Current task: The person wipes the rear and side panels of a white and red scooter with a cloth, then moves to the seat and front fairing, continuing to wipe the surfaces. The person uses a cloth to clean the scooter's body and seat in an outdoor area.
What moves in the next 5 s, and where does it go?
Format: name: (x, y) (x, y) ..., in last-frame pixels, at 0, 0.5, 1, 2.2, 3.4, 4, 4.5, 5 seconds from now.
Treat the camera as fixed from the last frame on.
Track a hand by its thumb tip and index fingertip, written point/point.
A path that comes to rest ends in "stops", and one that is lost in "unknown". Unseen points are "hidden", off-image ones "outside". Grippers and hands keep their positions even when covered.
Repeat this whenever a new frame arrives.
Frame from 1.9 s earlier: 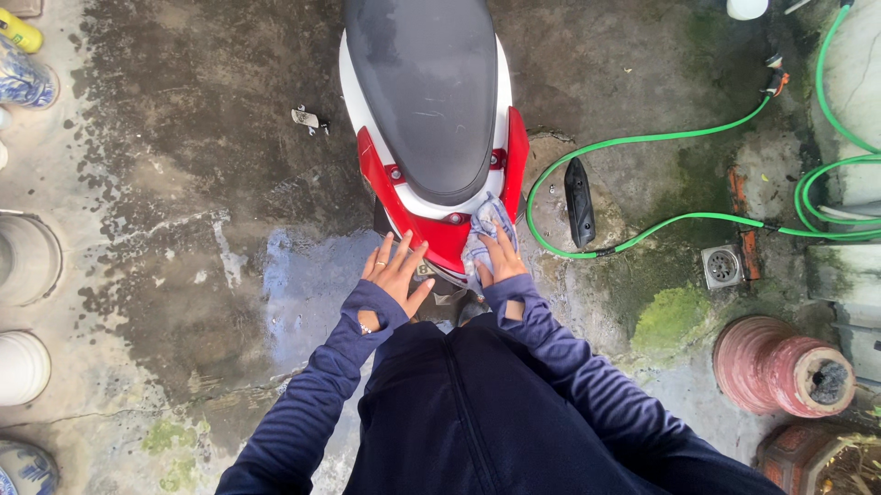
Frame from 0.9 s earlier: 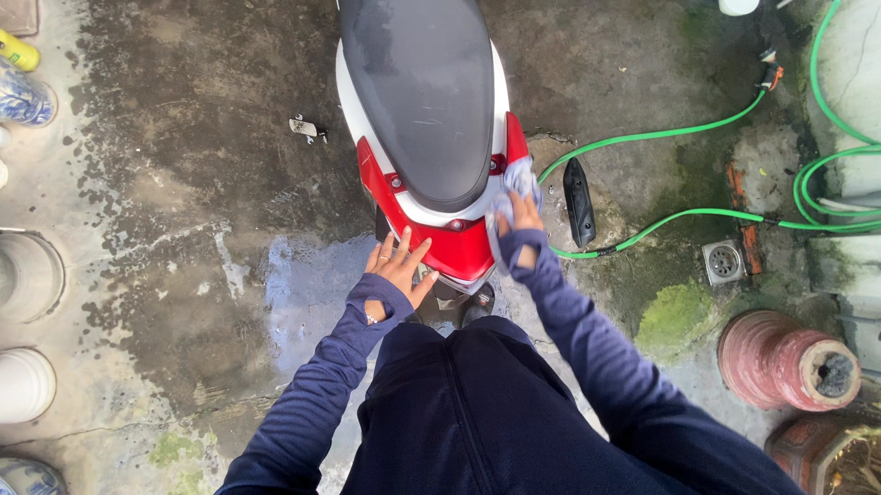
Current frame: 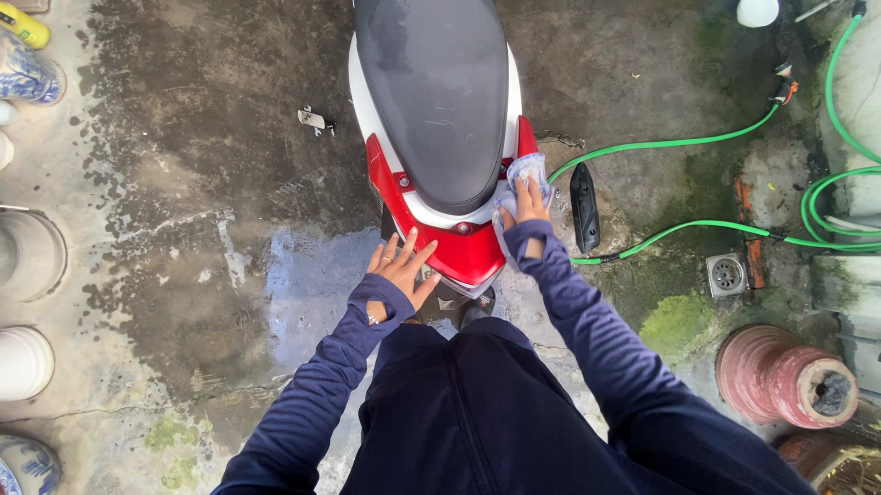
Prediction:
gray-blue cleaning cloth: (524, 188) (516, 187) (522, 177) (491, 234) (461, 251) (447, 251) (431, 241) (430, 243)
left hand: (437, 279)/(433, 244) (435, 279)/(433, 244) (435, 277)/(434, 244) (432, 274)/(433, 242) (408, 255)/(417, 223) (356, 248)/(376, 220) (360, 231)/(384, 203) (356, 199)/(384, 182)
right hand: (502, 213)/(517, 177) (487, 226)/(507, 189) (503, 199)/(523, 166) (470, 270)/(479, 240) (448, 291)/(441, 258) (420, 270)/(423, 234) (399, 251)/(402, 219) (397, 259)/(403, 230)

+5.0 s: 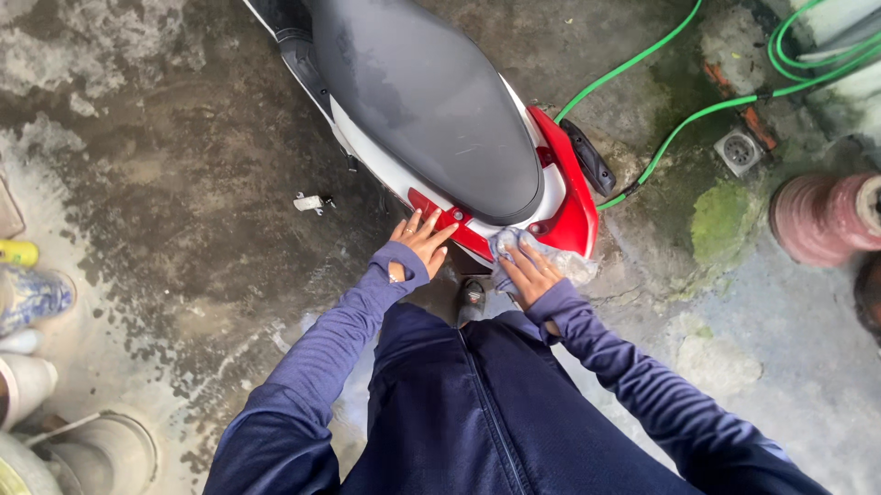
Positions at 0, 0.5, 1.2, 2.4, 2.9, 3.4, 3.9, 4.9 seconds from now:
gray-blue cleaning cloth: (530, 257) (480, 237) (481, 238) (450, 225) (438, 215) (454, 226) (446, 220) (417, 205)
left hand: (441, 252)/(456, 225) (414, 237)/(436, 220) (408, 229)/(427, 206) (401, 219)/(414, 194) (397, 212)/(409, 190) (384, 212)/(396, 187) (369, 217)/(381, 194) (343, 136)/(364, 118)
right hand: (507, 286)/(501, 258) (458, 254)/(452, 230) (460, 253)/(452, 233) (426, 228)/(419, 217) (407, 216)/(402, 208) (428, 231)/(422, 220) (422, 225)/(415, 215) (381, 189)/(380, 183)

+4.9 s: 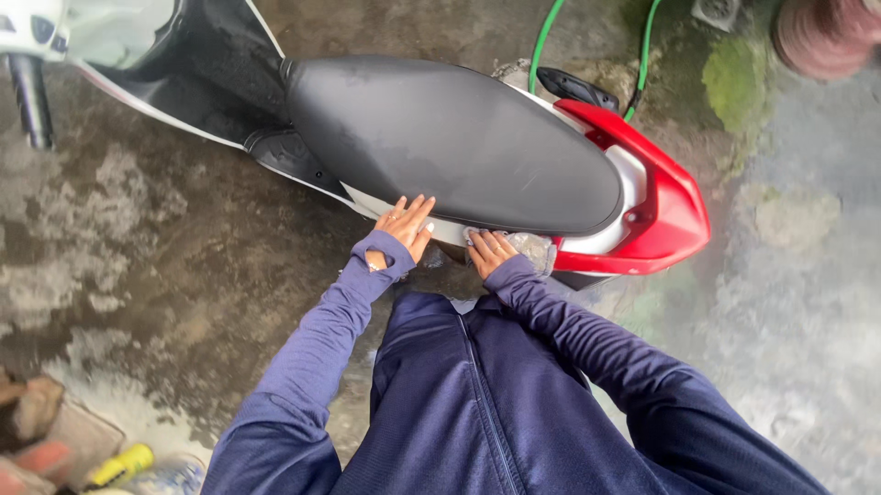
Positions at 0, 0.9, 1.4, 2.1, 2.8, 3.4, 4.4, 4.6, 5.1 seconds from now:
gray-blue cleaning cloth: (516, 249) (456, 237) (443, 231) (447, 236) (448, 236) (454, 237) (410, 225) (408, 222) (396, 219)
left hand: (427, 229)/(433, 201) (383, 209)/(402, 187) (378, 227)/(394, 197) (391, 233)/(398, 197) (395, 256)/(400, 224) (392, 253)/(396, 222) (363, 250)/(362, 217) (357, 248)/(354, 215) (351, 247)/(347, 215)
right hand: (474, 252)/(469, 246) (441, 252)/(438, 243) (427, 240)/(422, 234) (437, 250)/(431, 238) (439, 245)/(430, 237) (445, 249)/(438, 238) (393, 235)/(389, 228) (390, 232)/(387, 226) (382, 230)/(378, 225)

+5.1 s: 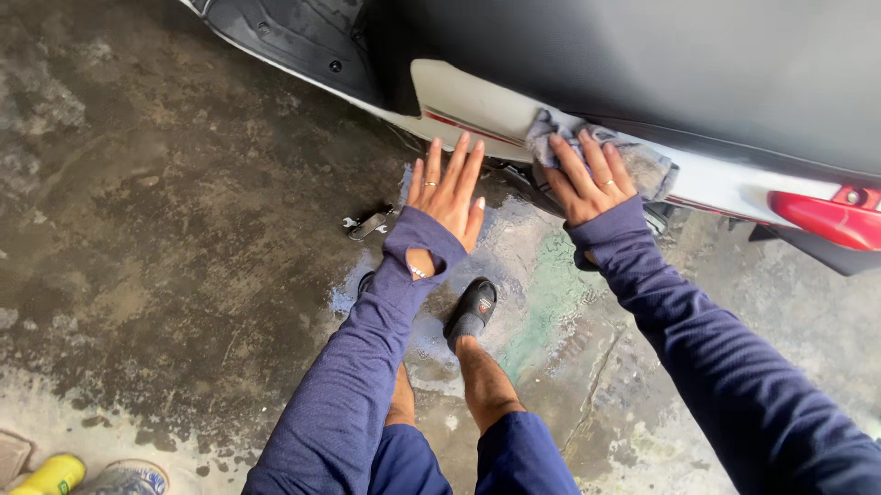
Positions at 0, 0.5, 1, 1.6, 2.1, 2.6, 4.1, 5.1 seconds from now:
gray-blue cleaning cloth: (595, 157) (546, 136) (504, 118) (482, 108) (491, 116) (598, 150) outside outside
left hand: (476, 206)/(481, 145) (448, 212)/(443, 154) (426, 220)/(419, 163) (423, 214)/(415, 156) (431, 221)/(427, 165) (490, 224)/(493, 166) (687, 137)/(735, 64) (731, 130)/(767, 61)
right hand: (554, 177)/(547, 168) (506, 159)/(501, 147) (462, 135)/(461, 123) (448, 123)/(442, 113) (451, 135)/(448, 122) (554, 169)/(551, 163) (811, 149)/(878, 86) (869, 153)/outside

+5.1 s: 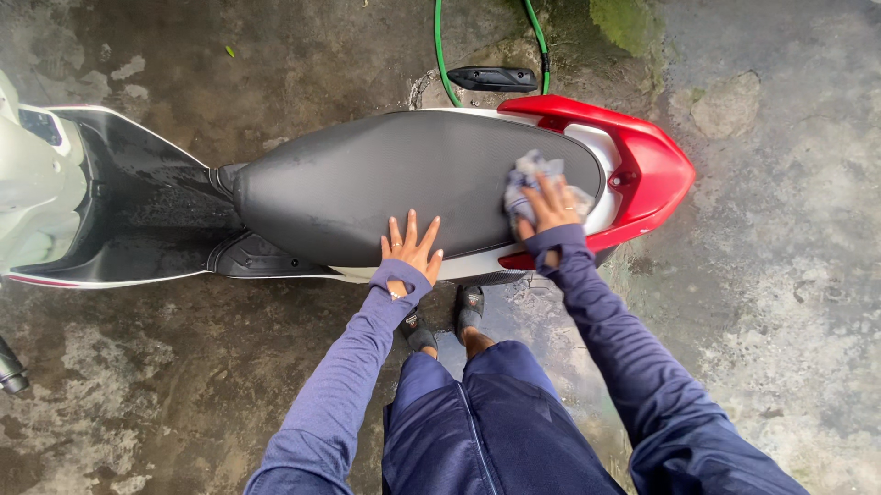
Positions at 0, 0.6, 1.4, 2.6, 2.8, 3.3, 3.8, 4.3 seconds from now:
gray-blue cleaning cloth: (542, 190) (558, 180) (508, 184) (527, 145) (542, 142) (475, 143) (434, 136) (421, 134)
left hand: (438, 254)/(436, 218) (442, 256)/(436, 219) (445, 251)/(438, 218) (459, 230)/(454, 193) (456, 229)/(454, 194) (399, 225)/(392, 196) (346, 222)/(341, 190) (328, 219)/(321, 189)
right hand: (523, 223)/(523, 191) (535, 209)/(539, 178) (490, 218)/(483, 190) (506, 179)/(502, 148) (526, 174)/(524, 144) (459, 175)/(451, 145) (423, 169)/(411, 141) (404, 161)/(399, 135)

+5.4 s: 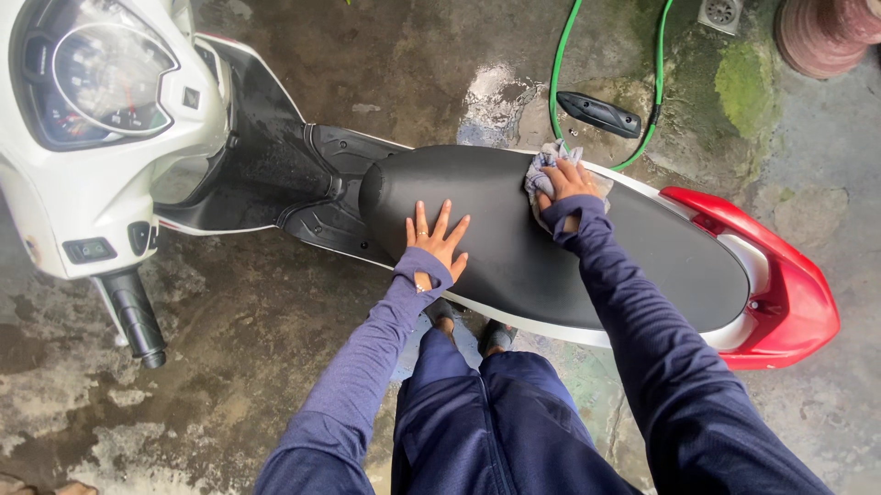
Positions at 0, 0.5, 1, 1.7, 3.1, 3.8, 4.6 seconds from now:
gray-blue cleaning cloth: (562, 180) (486, 173) (412, 173) (394, 175) (458, 261) (486, 243) (525, 257)
left hand: (462, 257)/(467, 219) (442, 266)/(453, 227) (430, 271)/(437, 232) (426, 279)/(430, 239) (403, 263)/(409, 224) (434, 268)/(450, 228) (461, 281)/(474, 242)
right hand: (537, 198)/(542, 171) (472, 185)/(469, 162) (402, 194)/(395, 176) (389, 202)/(376, 181) (444, 279)/(438, 276) (476, 282)/(466, 251) (508, 295)/(504, 264)

